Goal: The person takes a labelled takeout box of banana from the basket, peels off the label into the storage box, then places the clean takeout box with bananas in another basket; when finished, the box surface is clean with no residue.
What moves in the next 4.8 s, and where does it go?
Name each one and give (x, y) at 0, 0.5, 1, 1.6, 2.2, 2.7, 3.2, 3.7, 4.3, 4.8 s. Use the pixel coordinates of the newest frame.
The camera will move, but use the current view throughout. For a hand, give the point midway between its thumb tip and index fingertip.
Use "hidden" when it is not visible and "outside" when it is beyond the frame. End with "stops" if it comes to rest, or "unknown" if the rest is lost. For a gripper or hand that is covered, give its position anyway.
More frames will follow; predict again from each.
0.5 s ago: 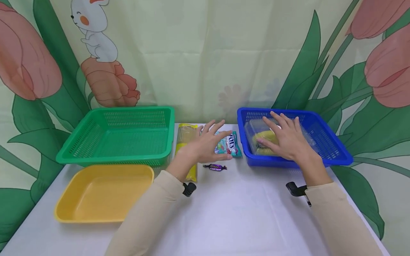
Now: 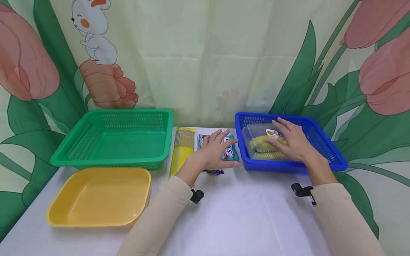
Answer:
clear plastic box of bananas: (274, 141) (274, 141) (276, 142) (275, 142) (274, 140) (275, 136) (278, 130) (274, 128) (266, 126) (250, 128)
white banana label sticker: (272, 134) (272, 134) (272, 134) (270, 135) (268, 133) (270, 128) (273, 123) (270, 119) (262, 116) (246, 117)
left hand: (240, 152) (249, 152) (251, 152) (250, 153) (248, 153) (247, 152) (242, 147) (236, 142) (231, 138) (219, 130)
right hand: (273, 131) (291, 130) (296, 129) (299, 131) (301, 128) (307, 122) (312, 116) (310, 114) (302, 112) (284, 113)

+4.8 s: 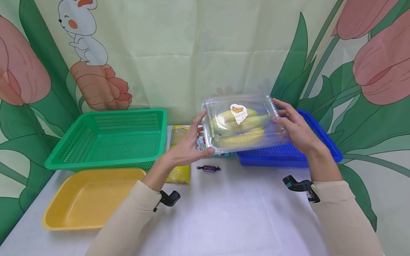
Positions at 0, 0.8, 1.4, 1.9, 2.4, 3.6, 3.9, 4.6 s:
clear plastic box of bananas: (242, 124) (214, 140) (205, 158) (202, 175) (196, 190) (195, 202) stops
white banana label sticker: (238, 113) (210, 128) (202, 146) (200, 162) (193, 175) (191, 190) stops
left hand: (211, 128) (186, 139) (177, 159) (173, 175) (166, 188) (166, 204) (168, 201) (170, 196)
right hand: (277, 108) (248, 128) (244, 155) (243, 170) (239, 182) (233, 190) (227, 193) (221, 195)

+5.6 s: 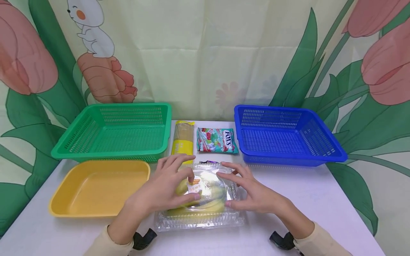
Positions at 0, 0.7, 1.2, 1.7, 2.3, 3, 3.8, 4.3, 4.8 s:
white banana label sticker: (195, 185) (194, 185) (195, 185) (195, 183) (165, 154) (128, 154) (112, 170) (108, 173) (106, 176)
left hand: (197, 191) (198, 195) (197, 194) (194, 187) (157, 165) (124, 166) (107, 177) (103, 178) (104, 180)

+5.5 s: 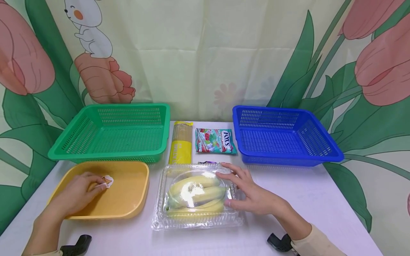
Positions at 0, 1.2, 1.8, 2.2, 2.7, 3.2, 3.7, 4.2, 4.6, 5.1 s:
left hand: (106, 187) (110, 188) (109, 190) (108, 190) (107, 192) (108, 186) (116, 180) (129, 181) (141, 182) (158, 186)

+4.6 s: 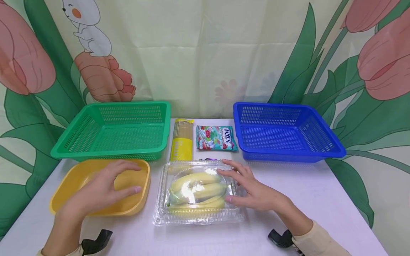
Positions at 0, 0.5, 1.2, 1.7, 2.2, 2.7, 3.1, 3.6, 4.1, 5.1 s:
clear plastic box of bananas: (198, 193) (198, 193) (198, 193) (197, 192) (199, 192) (201, 192) (195, 185) (183, 166) (166, 143) (130, 117)
left hand: (142, 180) (159, 184) (169, 191) (174, 198) (175, 197) (175, 194) (166, 192) (155, 177) (138, 154) (104, 124)
right hand: (224, 186) (224, 186) (224, 186) (227, 185) (231, 186) (235, 195) (233, 189) (221, 171) (203, 148) (159, 119)

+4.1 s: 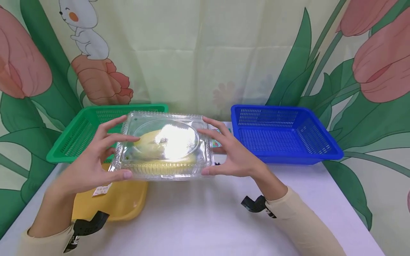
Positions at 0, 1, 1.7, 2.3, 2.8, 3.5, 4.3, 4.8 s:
clear plastic box of bananas: (164, 146) (128, 121) (122, 125) (123, 130) (126, 133) (127, 137) stops
left hand: (136, 158) (102, 127) (101, 129) (104, 136) (101, 145) (109, 140) (110, 141) (110, 137)
right hand: (201, 151) (157, 122) (144, 124) (143, 129) (145, 132) (146, 133) (145, 137) (148, 137)

